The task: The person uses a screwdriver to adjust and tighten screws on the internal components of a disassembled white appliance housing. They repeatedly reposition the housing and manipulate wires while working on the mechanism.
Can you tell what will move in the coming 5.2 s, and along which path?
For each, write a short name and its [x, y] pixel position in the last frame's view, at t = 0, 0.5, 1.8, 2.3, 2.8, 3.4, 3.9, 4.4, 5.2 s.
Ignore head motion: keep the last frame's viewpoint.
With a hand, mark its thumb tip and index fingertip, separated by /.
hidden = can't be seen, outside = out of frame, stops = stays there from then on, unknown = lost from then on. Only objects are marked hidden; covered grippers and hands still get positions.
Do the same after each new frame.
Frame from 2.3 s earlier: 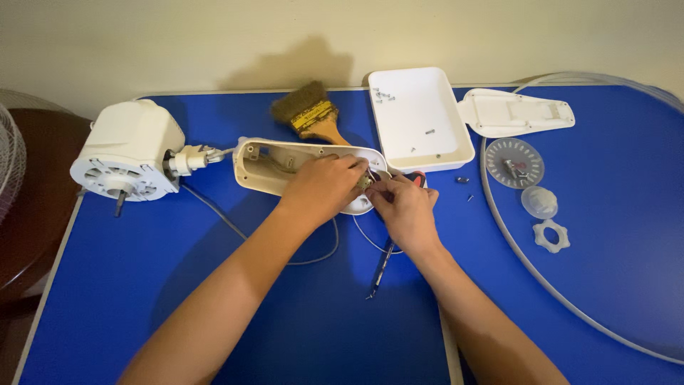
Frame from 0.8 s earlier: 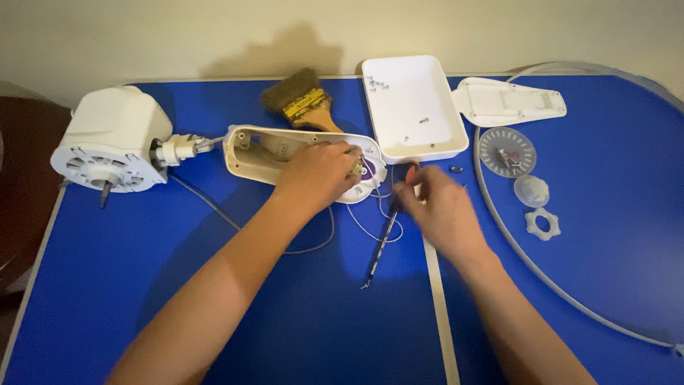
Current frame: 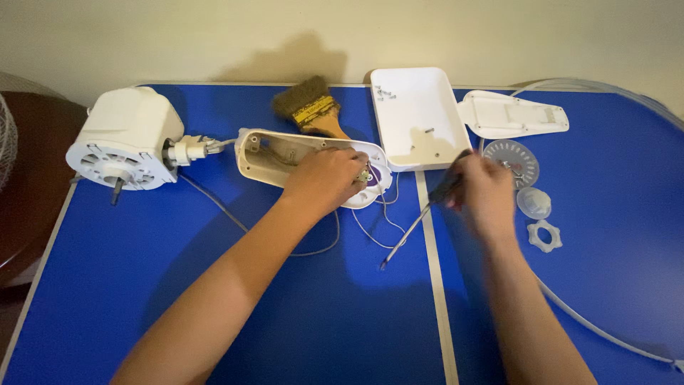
black and red screwdriver: [431, 204] [459, 168] [455, 165] [454, 166] [454, 171] [455, 171] [456, 172] [454, 176] [437, 194]
right hand: [467, 158]/[454, 173] [526, 152]/[516, 152] [516, 156]/[511, 156] [509, 160]/[508, 156] [508, 169]/[511, 161] [507, 170]/[513, 161] [510, 175]/[519, 164] [505, 179]/[512, 173] [461, 200]/[482, 188]

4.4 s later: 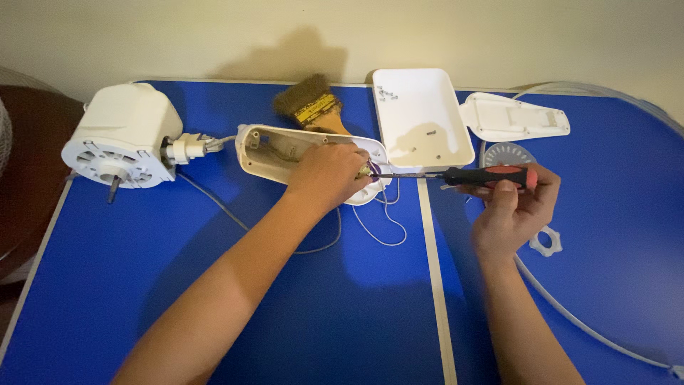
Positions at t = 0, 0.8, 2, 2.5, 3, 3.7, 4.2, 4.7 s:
black and red screwdriver: [456, 175] [439, 193] [424, 203] [420, 211] [424, 202] [417, 209] stops
left hand: [369, 183]/[360, 167] [359, 179]/[362, 159] stops
right hand: [508, 180]/[515, 173] [464, 199]/[485, 187] [455, 221]/[449, 194] [438, 223]/[442, 200] [458, 226]/[456, 196] [427, 218]/[430, 195] [431, 229]/[434, 194] [434, 238]/[443, 195]

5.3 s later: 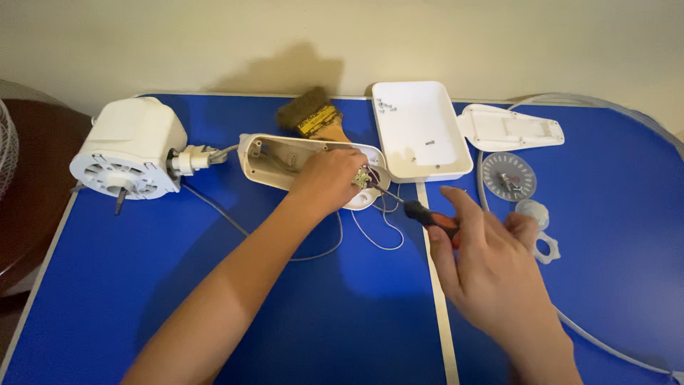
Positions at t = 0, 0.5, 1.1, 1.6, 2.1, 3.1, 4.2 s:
right hand: [434, 233]/[451, 193] [433, 226]/[449, 197] [429, 232]/[443, 197] [433, 244]/[449, 205] [434, 230]/[460, 197] [434, 237]/[444, 225] [426, 237]/[440, 225]

